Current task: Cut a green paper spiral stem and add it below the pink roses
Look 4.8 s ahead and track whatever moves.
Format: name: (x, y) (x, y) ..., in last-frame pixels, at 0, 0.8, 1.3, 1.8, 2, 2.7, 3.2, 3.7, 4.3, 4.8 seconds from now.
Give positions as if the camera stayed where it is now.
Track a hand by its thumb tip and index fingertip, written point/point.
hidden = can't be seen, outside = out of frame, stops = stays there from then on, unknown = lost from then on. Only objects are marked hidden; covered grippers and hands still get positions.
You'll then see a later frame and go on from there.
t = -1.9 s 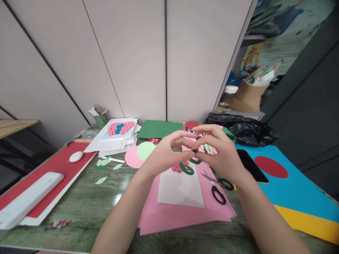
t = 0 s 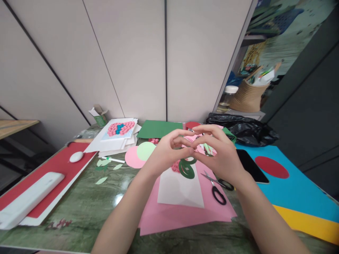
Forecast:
right hand: (192, 148)/(193, 150) (194, 145)/(190, 144) (193, 147)/(195, 149) (193, 149)/(185, 148) (194, 147)/(188, 146) (194, 147)/(193, 147) (194, 146)/(187, 146) (194, 148)/(198, 151) (193, 149)/(188, 148) (193, 147)/(190, 146)

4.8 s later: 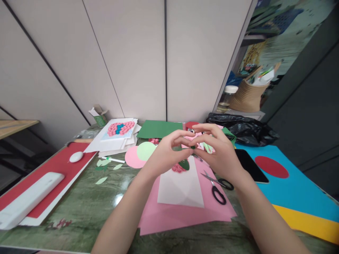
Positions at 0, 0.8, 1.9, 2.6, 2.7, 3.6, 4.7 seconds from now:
dark green paper spiral: (184, 164) (183, 158) (195, 162) (195, 160) (197, 159) (191, 161) (189, 159)

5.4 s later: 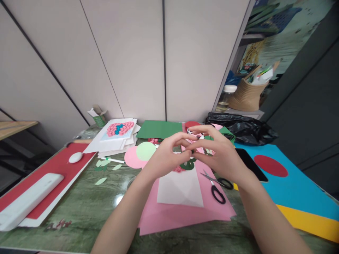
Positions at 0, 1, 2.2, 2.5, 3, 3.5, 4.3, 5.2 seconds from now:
dark green paper spiral: (188, 164) (184, 161) (186, 161) (191, 158) (187, 162) (187, 165) (189, 161) (200, 152)
left hand: (189, 153)/(198, 142) (191, 151)/(195, 139) (191, 148)/(195, 139) (193, 147)/(195, 138) (192, 150)/(195, 139) (190, 157)/(198, 146) (194, 152)/(197, 140) (196, 152)/(198, 138)
right hand: (193, 151)/(189, 152) (194, 148)/(190, 147) (195, 149)/(190, 145) (195, 147)/(194, 145) (195, 150)/(191, 148) (192, 156)/(187, 157) (194, 150)/(193, 152) (197, 148)/(194, 149)

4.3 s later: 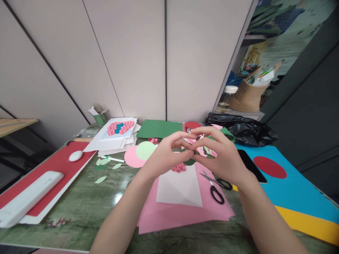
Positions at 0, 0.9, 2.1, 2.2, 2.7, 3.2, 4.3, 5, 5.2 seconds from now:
dark green paper spiral: (189, 161) (199, 153) (183, 150) (185, 150) (197, 151) (197, 158) (192, 162) (200, 149) (196, 160)

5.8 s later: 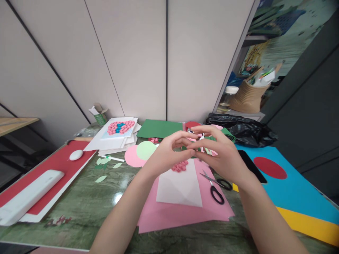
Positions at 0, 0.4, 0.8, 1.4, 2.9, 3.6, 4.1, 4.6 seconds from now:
dark green paper spiral: (185, 148) (198, 151) (193, 156) (194, 147) (199, 150) (183, 149) (198, 148) (193, 149)
right hand: (195, 150)/(189, 151) (197, 147)/(196, 149) (194, 149)/(195, 151) (197, 145)/(192, 145) (198, 148)/(198, 151) (195, 151)/(187, 151) (198, 150)/(200, 153) (197, 149)/(192, 148)

